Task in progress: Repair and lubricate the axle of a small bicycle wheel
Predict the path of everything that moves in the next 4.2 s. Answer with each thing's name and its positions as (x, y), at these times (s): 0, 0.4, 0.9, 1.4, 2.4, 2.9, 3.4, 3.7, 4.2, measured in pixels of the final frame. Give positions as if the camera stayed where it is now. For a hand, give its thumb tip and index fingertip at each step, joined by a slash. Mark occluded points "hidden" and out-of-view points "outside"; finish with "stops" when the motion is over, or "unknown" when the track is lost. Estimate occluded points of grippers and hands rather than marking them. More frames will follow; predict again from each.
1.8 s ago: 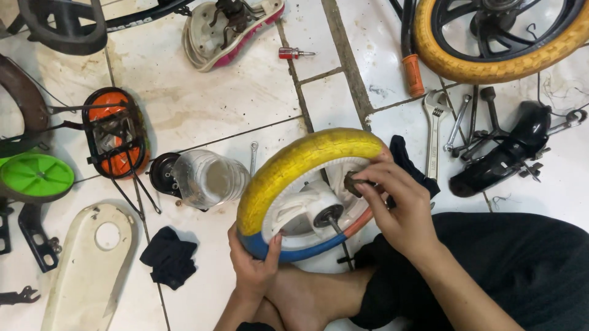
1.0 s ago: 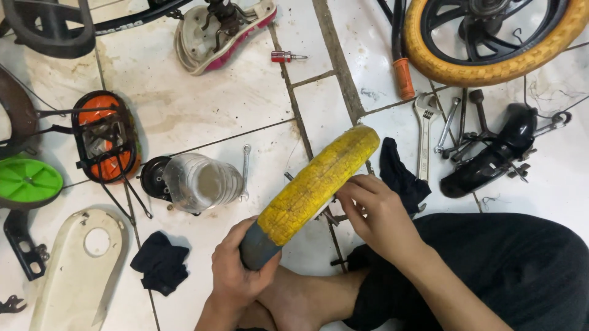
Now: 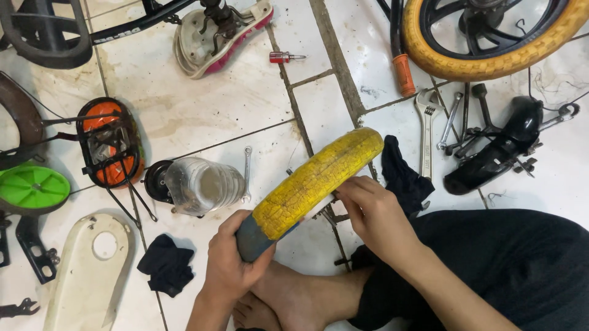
small yellow, blue and pink bicycle wheel: (310, 195) (309, 189) (314, 184) (310, 193) (294, 199) (296, 192) (292, 193) (292, 193) (291, 198)
small dark piece of sandpaper: hidden (336, 189) (338, 181) (342, 192) (346, 180) (333, 191) (340, 182) (328, 191) (336, 214)
left hand: (272, 243)/(251, 214) (275, 234)/(244, 201) (287, 228)/(255, 197) (276, 238)/(247, 208) (258, 242)/(226, 219) (261, 231)/(230, 206) (254, 234)/(226, 207) (253, 233)/(225, 207) (251, 234)/(227, 211)
right hand: (342, 197)/(333, 190) (344, 191)/(330, 179) (347, 184)/(332, 172) (345, 195)/(333, 186) (352, 188)/(347, 173) (337, 197)/(329, 183) (343, 187)/(339, 173) (333, 194)/(326, 181) (343, 209)/(331, 212)

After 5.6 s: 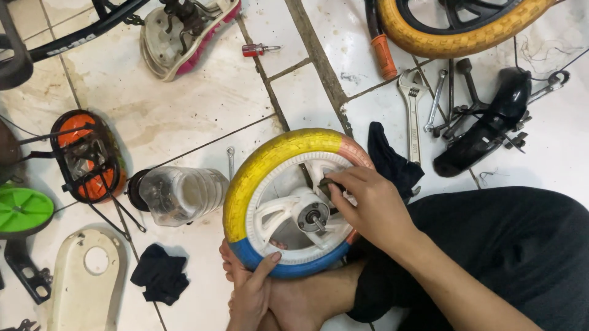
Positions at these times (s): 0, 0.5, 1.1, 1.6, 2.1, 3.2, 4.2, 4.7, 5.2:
small yellow, blue and pink bicycle wheel: (300, 204) (301, 200) (298, 197) (296, 199) (292, 210) (269, 232) (270, 221) (274, 223) (280, 217)
small dark piece of sandpaper: (327, 186) (328, 179) (330, 170) (346, 176) (346, 203) hidden (318, 235) (316, 242) (314, 238)
left hand: (277, 256)/(250, 227) (276, 248)/(259, 231) (271, 242)/(256, 224) (269, 246)/(257, 228) (272, 254)/(252, 228) (276, 298)/(256, 254) (270, 286)/(236, 245) (260, 293)/(230, 249) (264, 278)/(221, 244)
right hand: (332, 189)/(328, 176) (328, 184)/(324, 172) (330, 178)/(329, 167) (353, 181)/(343, 174) (354, 213)/(345, 201) (330, 223)/(324, 217) (324, 237)/(317, 229) (325, 248)/(318, 240) (321, 243)/(317, 238)

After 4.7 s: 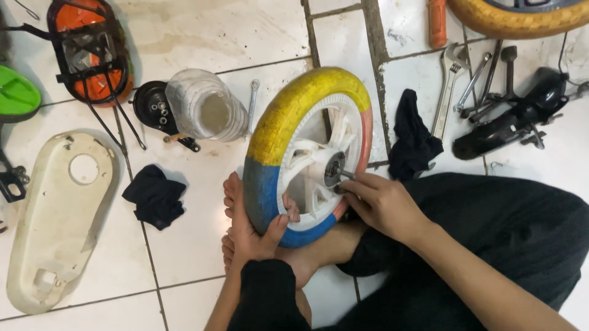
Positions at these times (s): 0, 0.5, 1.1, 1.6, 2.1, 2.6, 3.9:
left hand: (284, 223)/(255, 176) (283, 213)/(239, 173) (274, 213)/(242, 168) (275, 212)/(253, 174) (277, 213)/(256, 174) (271, 213)/(243, 170) (273, 221)/(252, 176)
right hand: (348, 196)/(343, 186) (345, 190)/(343, 184) (340, 196)/(340, 195) (345, 192)/(340, 195) (351, 183)/(343, 179) (346, 186)/(339, 175) (343, 196)/(340, 193)

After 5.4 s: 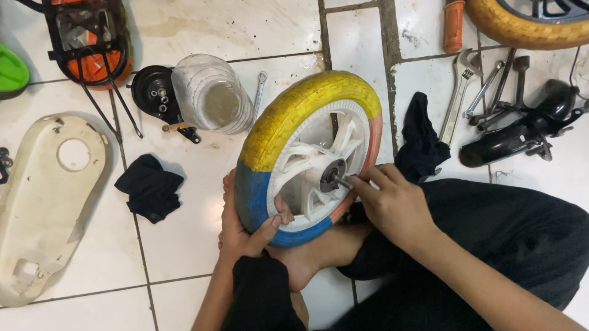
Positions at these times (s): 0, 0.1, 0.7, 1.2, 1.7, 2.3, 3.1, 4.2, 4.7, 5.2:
small yellow, blue and pink bicycle wheel: (309, 159) (310, 160) (309, 157) (307, 154) (297, 148) (311, 146) (335, 128) (303, 108) (317, 140) (291, 171)
small dark piece of sandpaper: hidden hidden hidden hidden (352, 183) (339, 187) (338, 197) (277, 176) (280, 186) (256, 188)
left hand: (281, 217)/(254, 164) (279, 217)/(251, 165) (278, 217)/(241, 160) (278, 210)/(260, 174) (276, 206)/(254, 174) (303, 208)/(272, 167) (349, 78)/(364, 67) (322, 98)/(310, 39) (333, 143)/(343, 68) (302, 170)/(321, 91)
right hand: (363, 186)/(352, 183) (354, 200)/(344, 198) (347, 201)/(342, 196) (348, 203)/(338, 198) (354, 189)/(348, 179) (341, 195)/(338, 189) (350, 209)/(340, 195) (280, 189)/(268, 173) (276, 187)/(266, 180) (266, 193)/(258, 187)

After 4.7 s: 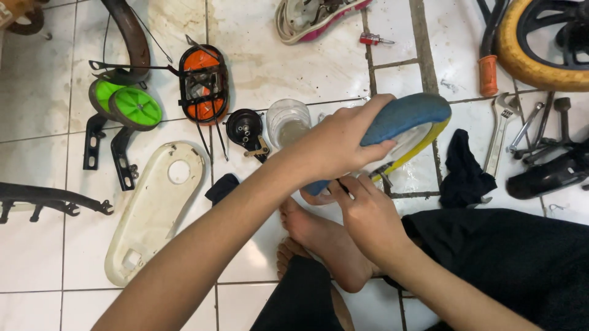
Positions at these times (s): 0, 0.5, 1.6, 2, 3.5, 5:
small yellow, blue and pink bicycle wheel: (377, 147) (360, 166) (364, 163) (379, 138) (391, 167) (402, 146)
small dark piece of sandpaper: (344, 188) (328, 188) (332, 206) (377, 193) (417, 200) (427, 182)
left hand: (389, 147)/(395, 102) (370, 162)/(381, 116) (375, 156)/(367, 111) (358, 146)/(338, 118) (356, 188)/(332, 177) (402, 124)/(385, 132)
right hand: (341, 189)/(334, 184) (335, 192)/(330, 187) (326, 206)/(327, 194) (376, 197)/(369, 189) (417, 209)/(415, 198) (419, 188)/(419, 178)

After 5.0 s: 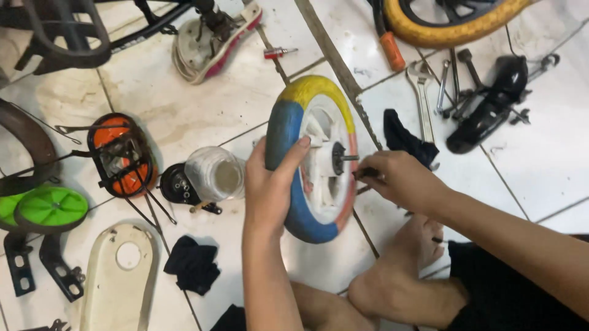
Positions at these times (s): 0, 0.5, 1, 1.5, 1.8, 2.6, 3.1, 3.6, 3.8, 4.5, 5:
small yellow, blue and pink bicycle wheel: (312, 158) (285, 152) (292, 138) (298, 141) (303, 143) (305, 144) (305, 144) stops
small dark piece of sandpaper: (365, 173) (327, 178) (321, 189) (326, 185) (320, 193) (320, 199) (321, 196) (322, 195) (321, 192) (316, 195) (323, 189)
left hand: (301, 137)/(292, 149) (272, 146)/(270, 151) (277, 138)/(274, 142) (284, 143)/(280, 142) (289, 145)/(285, 138) (292, 142)/(283, 130) (293, 144)/(284, 129) (294, 143)/(285, 130) (292, 142)/(284, 132) stops
right hand: (360, 181)/(356, 171) (329, 185)/(323, 174) (324, 192)/(317, 184) (329, 189)/(322, 182) (324, 196)/(318, 191) (324, 203)/(314, 197) (325, 199)/(313, 195) (325, 199)/(319, 190) (326, 198)/(317, 190) (323, 199)/(314, 192) (325, 198)/(319, 194)

